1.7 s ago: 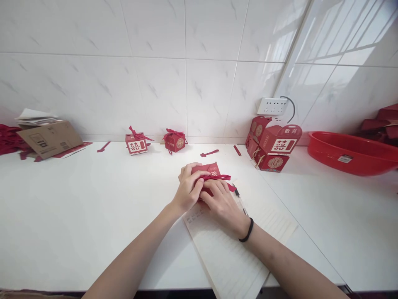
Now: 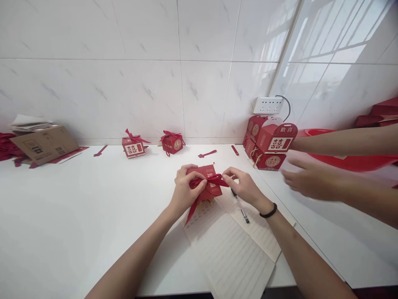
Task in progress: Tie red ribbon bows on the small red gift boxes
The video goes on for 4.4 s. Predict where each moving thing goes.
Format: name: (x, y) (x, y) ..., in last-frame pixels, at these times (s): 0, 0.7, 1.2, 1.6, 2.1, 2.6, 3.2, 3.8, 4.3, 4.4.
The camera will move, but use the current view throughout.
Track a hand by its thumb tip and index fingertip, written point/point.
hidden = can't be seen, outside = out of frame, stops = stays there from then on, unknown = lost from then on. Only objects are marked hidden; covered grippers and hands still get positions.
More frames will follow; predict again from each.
right hand: (223, 175)/(224, 181) (218, 184)/(230, 197) (221, 177)/(217, 177) (219, 184)/(219, 185) (221, 180)/(223, 185) (219, 176)/(222, 179) (219, 179)/(221, 184) (221, 172)/(227, 186) (219, 176)/(227, 187) (220, 176)/(225, 185)

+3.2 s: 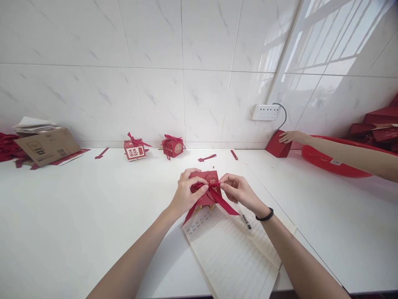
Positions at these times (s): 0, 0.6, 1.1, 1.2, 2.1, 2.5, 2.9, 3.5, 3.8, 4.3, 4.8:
left hand: (206, 185)/(208, 186) (206, 185)/(208, 187) (206, 185)/(208, 187) (206, 185)/(208, 187) (201, 182)/(201, 180) (205, 183)/(204, 184) (205, 184)/(206, 186) stops
right hand: (218, 183)/(221, 188) (221, 176)/(226, 189) (219, 180)/(227, 190) (219, 179)/(225, 188) (214, 179)/(222, 183) (217, 177)/(222, 185) (220, 174)/(226, 185) (220, 173)/(224, 184) (230, 169)/(231, 178) (198, 203)/(196, 212) (195, 208)/(195, 215)

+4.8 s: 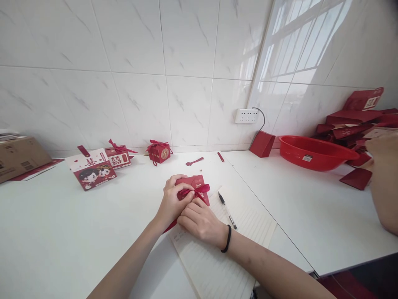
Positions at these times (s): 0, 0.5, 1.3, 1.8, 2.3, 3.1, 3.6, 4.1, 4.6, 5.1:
left hand: (191, 191)/(193, 193) (191, 191)/(193, 193) (192, 192)/(193, 194) (192, 192)/(194, 193) (192, 193)/(194, 194) (183, 189)/(183, 192) (184, 188)/(184, 190) (183, 190)/(186, 191) (181, 193)/(183, 192) (184, 194)/(185, 196)
right hand: (181, 215)/(182, 223) (178, 224)/(180, 231) (201, 188)/(201, 190) (202, 188)/(204, 192) (202, 189)/(203, 193) (203, 189)/(206, 194) stops

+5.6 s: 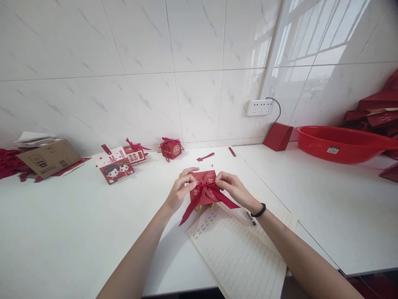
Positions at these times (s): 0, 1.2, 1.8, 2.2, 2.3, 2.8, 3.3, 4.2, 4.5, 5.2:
left hand: (195, 182)/(194, 190) (195, 188)/(192, 181) (194, 183)/(193, 184) (193, 183)/(191, 186) (193, 183)/(192, 187) (193, 185)/(193, 189) (194, 185)/(198, 182) (196, 180)/(195, 184) (197, 180)/(197, 186) (198, 183)/(196, 189)

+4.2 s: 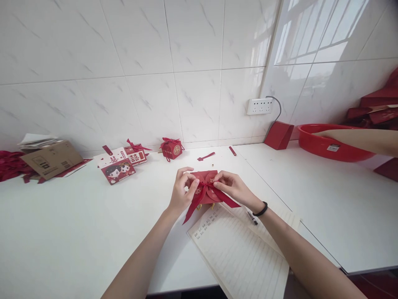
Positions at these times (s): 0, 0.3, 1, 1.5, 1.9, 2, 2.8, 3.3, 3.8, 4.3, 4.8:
left hand: (196, 180)/(196, 184) (198, 180)/(197, 186) (198, 182)/(197, 188) (201, 187)/(198, 191) (199, 185)/(198, 191) (199, 186)/(197, 192) (201, 187)/(199, 190) (200, 186)/(196, 194) stops
right hand: (213, 182)/(214, 184) (214, 181)/(215, 185) (214, 183)/(218, 187) (214, 184)/(218, 189) (216, 180)/(219, 190) (216, 180)/(220, 190) (216, 183)/(218, 190) (216, 181)/(222, 191) (218, 184)/(218, 190) (217, 187)/(215, 188) (217, 186)/(215, 182)

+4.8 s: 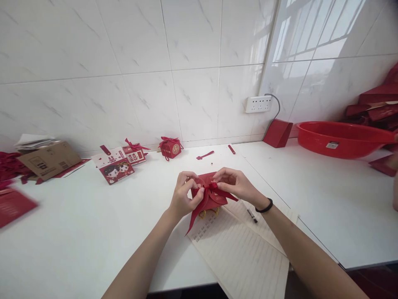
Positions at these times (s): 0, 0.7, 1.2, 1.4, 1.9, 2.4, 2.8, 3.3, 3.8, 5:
right hand: (216, 185)/(214, 181) (216, 190)/(217, 186) (217, 189)/(218, 188) (217, 190)/(216, 186) (218, 187)/(218, 187) (218, 175)/(214, 177) (218, 175)/(214, 180) (217, 172)/(224, 183) (217, 180)/(219, 183) (214, 179)/(215, 183)

